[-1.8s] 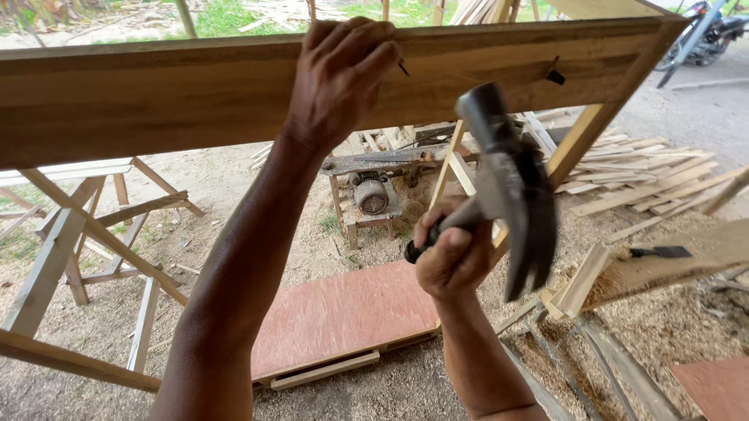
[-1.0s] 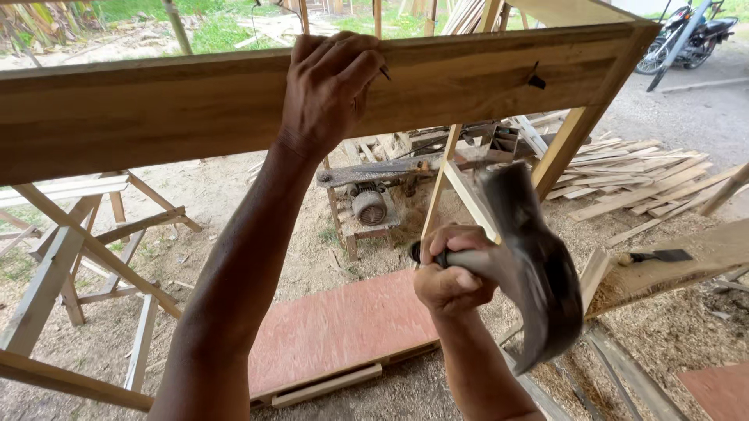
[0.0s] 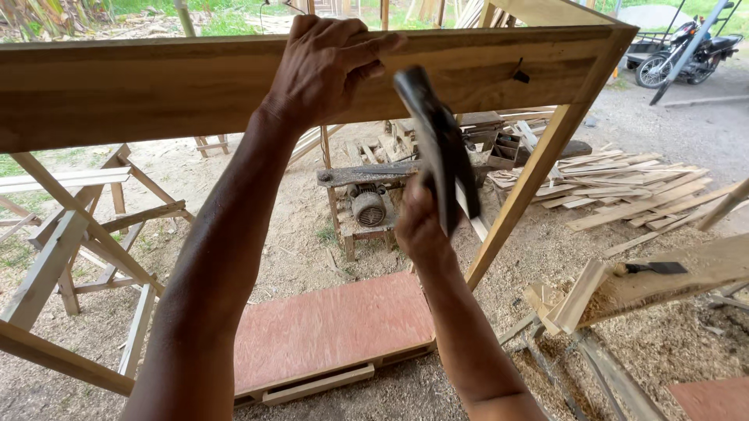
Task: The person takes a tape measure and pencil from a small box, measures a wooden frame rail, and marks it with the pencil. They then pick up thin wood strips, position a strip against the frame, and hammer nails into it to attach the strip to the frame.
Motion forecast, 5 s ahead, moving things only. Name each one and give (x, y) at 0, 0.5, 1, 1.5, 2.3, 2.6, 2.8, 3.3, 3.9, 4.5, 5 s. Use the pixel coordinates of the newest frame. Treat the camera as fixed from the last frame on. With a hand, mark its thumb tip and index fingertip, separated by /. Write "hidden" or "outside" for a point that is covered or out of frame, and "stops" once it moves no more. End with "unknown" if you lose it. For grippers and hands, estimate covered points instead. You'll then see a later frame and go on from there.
claw hammer with black grip: (435, 158) (418, 137) (417, 129) (498, 215) (485, 179) (428, 131) (540, 280) (469, 197) (454, 178) (572, 155) (584, 217)
left hand: (375, 66)/(388, 43) (379, 62)/(382, 62) (379, 61)/(380, 57) (379, 60)/(382, 59) (381, 52)/(384, 56) (381, 64)/(381, 69) (377, 60)/(379, 65) (379, 77)/(388, 79) (391, 81)/(399, 80) (372, 110)/(391, 77) (512, 261)/(510, 234)
right hand: (418, 179)/(409, 162) (416, 180)/(418, 165) (427, 175)/(419, 159) (471, 243)/(451, 228) (445, 202)/(446, 205) (419, 178)/(418, 193) (481, 269)/(458, 248) (428, 210)/(417, 225) (437, 210)/(435, 196) (541, 145)/(575, 132) unknown

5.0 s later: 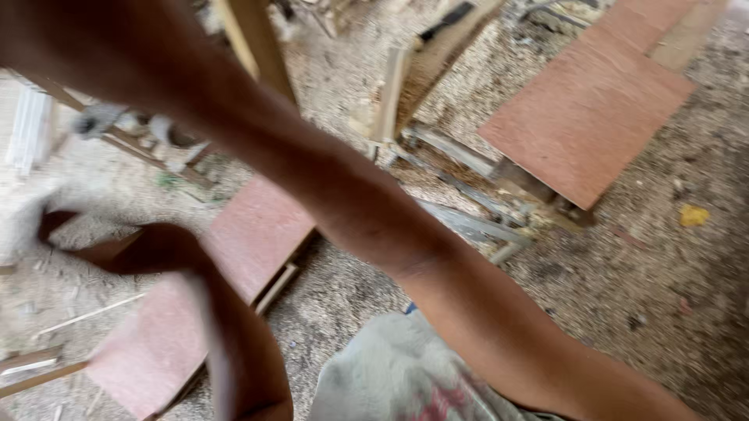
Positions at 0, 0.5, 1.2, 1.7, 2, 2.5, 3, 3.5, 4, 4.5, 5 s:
claw hammer with black grip: (182, 73) (279, 113) (262, 94) (250, 81) (249, 86) (250, 133) (251, 182) (53, 198) outside outside outside
short pale wood strip: (392, 91) (392, 91) (392, 91) (337, 171) (313, 260) (246, 344) (110, 268) outside outside outside outside
left hand: (185, 172)/(151, 142) (401, 118)/(371, 106) (407, 105)/(404, 117) (327, 224)/(331, 215) (293, 349)/(300, 330) outside unknown

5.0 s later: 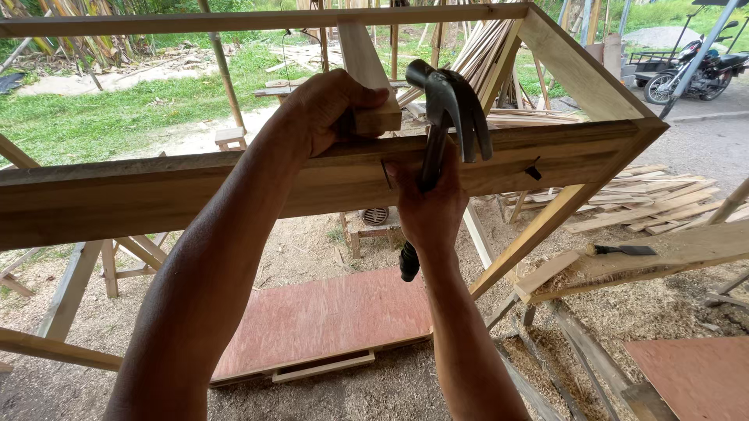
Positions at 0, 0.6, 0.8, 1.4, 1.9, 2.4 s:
claw hammer with black grip: (435, 150) (437, 147) (437, 148) (436, 146) (406, 133) (412, 127)
short pale wood strip: (366, 70) (366, 65) (366, 69) (368, 82) (372, 118) (377, 118)
right hand: (391, 163)/(435, 134) (391, 163)/(438, 132) (390, 163)/(436, 134) (390, 162)/(435, 134) (387, 148)/(412, 148) (392, 132)/(408, 154)

